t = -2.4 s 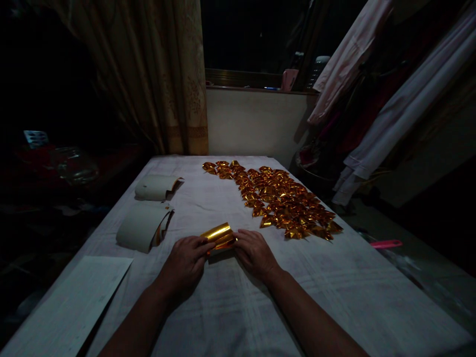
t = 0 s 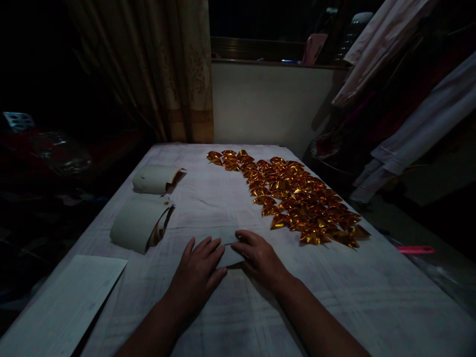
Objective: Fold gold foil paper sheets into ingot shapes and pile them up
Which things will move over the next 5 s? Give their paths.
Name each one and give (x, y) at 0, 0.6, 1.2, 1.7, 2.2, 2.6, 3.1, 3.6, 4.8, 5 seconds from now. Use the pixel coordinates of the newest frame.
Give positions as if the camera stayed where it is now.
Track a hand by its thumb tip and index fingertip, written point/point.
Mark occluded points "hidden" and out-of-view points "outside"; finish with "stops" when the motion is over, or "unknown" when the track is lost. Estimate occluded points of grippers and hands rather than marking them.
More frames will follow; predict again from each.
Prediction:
gold foil paper sheet: (231, 254) (224, 248) (221, 245) (219, 243) (221, 243) (223, 242) (219, 241) (219, 245) (226, 245) (225, 245)
left hand: (221, 268)/(226, 248) (215, 254)/(218, 254) (208, 246)/(212, 239) (226, 267)/(232, 246) (228, 268)/(231, 246) (227, 268)/(232, 247) (226, 266)/(233, 247) (206, 272)/(211, 253) (222, 265)/(229, 251) (218, 271)/(222, 255)
right hand: (243, 258)/(229, 247) (235, 248)/(231, 249) (234, 241)/(236, 247) (234, 241)/(237, 248) (234, 239)/(238, 245) (235, 239)/(235, 236) (234, 253)/(226, 238) (227, 269)/(227, 242) (228, 271)/(225, 247) (228, 272)/(226, 247)

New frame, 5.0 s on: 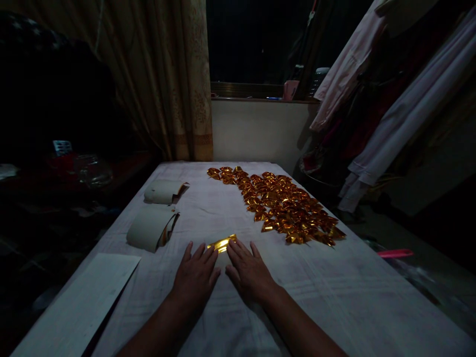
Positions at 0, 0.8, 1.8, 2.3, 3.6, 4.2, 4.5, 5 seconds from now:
left hand: (217, 267)/(220, 254) (212, 254)/(215, 251) (210, 248)/(213, 249) (211, 249)/(215, 245) (214, 258)/(221, 247) (213, 252)/(216, 248) (218, 254)/(222, 246) (218, 250)/(220, 246)
right hand: (225, 268)/(224, 248) (226, 255)/(222, 244) (219, 248)/(221, 250) (220, 245)/(223, 247) (224, 245)/(226, 246) (224, 246)/(226, 246) (232, 242)/(229, 241) (240, 244)/(231, 236)

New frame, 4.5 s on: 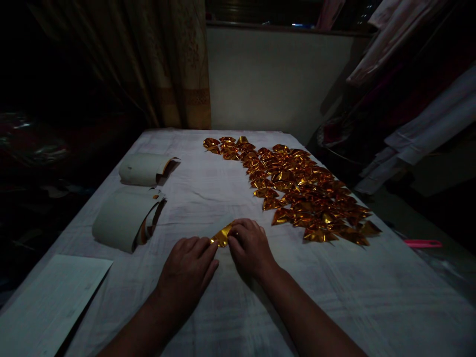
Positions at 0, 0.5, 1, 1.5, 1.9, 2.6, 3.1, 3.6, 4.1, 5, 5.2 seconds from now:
gold foil paper sheet: (222, 236) (227, 236) (223, 238) (213, 242) (214, 240) (215, 241) (216, 241) (215, 242) (215, 243) stops
left hand: (215, 257)/(220, 246) (215, 250)/(218, 244) (208, 244)/(212, 243) (214, 264)/(221, 247) (215, 267)/(222, 245) (218, 268)/(225, 248) (218, 268)/(224, 249) (213, 270)/(222, 254) (209, 267)/(219, 258) (204, 249)/(208, 239) (206, 251)/(209, 244)
right hand: (233, 237)/(229, 236) (243, 239)/(232, 229) (235, 243)/(223, 234) (225, 252)/(222, 249) (229, 245)/(230, 248) (230, 243)/(231, 246) (230, 242)/(230, 244) (225, 244)/(229, 244) (227, 245)/(224, 246) (218, 252)/(221, 245) (219, 250)/(222, 247)

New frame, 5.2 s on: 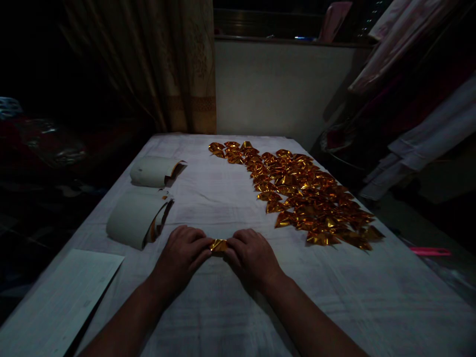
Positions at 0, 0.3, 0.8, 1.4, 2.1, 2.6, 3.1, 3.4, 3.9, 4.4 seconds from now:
gold foil paper sheet: (218, 245) (220, 244) (222, 239) (218, 242) (225, 240) (223, 240) (226, 239) (228, 239) (227, 239) (237, 237)
left hand: (212, 250)/(214, 243) (213, 249)/(212, 250) (212, 242)/(211, 236) (210, 245)/(219, 238) (223, 268)/(227, 242) (207, 252)/(214, 247) (208, 250)/(210, 249) (212, 244)/(218, 234) (219, 247)/(225, 242) (229, 241)/(241, 217)
right hand: (225, 250)/(227, 247) (230, 247)/(228, 247) (234, 238)/(234, 241) (218, 260)/(217, 234) (229, 262)/(229, 235) (229, 259)/(229, 236) (237, 247)/(232, 235) (238, 242)/(235, 243) (234, 251)/(234, 251) (245, 251)/(236, 252)

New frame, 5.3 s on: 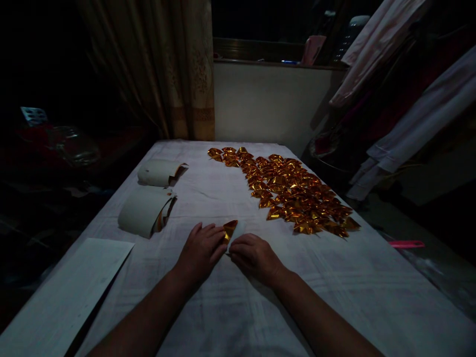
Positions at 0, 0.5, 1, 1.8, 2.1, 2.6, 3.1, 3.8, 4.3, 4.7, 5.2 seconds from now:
left hand: (223, 245)/(228, 237) (222, 247)/(227, 235) (225, 247)/(229, 235) (225, 248)/(229, 233) (218, 248)/(226, 230) (219, 243)/(222, 244) (225, 247)/(227, 243) (217, 242)/(219, 245) (222, 245)/(223, 245) (222, 245)/(234, 237) (224, 253)/(236, 246)
right hand: (231, 253)/(228, 254) (233, 244)/(234, 248) (233, 244)/(235, 247) (234, 245)/(236, 242) (248, 236)/(244, 230) (250, 233)/(240, 221) (247, 233)/(237, 222) (246, 243)/(233, 229) (238, 245)/(231, 241) (235, 247)/(228, 246) (239, 243)/(236, 244)

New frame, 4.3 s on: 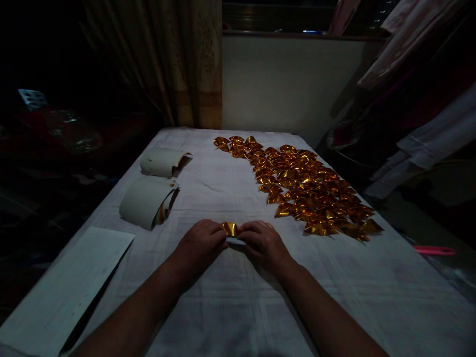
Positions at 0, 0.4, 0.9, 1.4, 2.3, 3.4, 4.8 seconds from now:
left hand: (225, 242)/(226, 242) (225, 242)/(238, 234) (227, 251)/(240, 245) (230, 252)/(243, 246) (229, 252)/(242, 245) (213, 235)/(224, 230) (224, 228)/(219, 234)
right hand: (242, 242)/(235, 237) (239, 245)/(232, 243) (243, 241)/(240, 241) (243, 238)/(240, 239) (244, 238)/(241, 238) (240, 245)/(235, 238) (246, 230)/(247, 235)

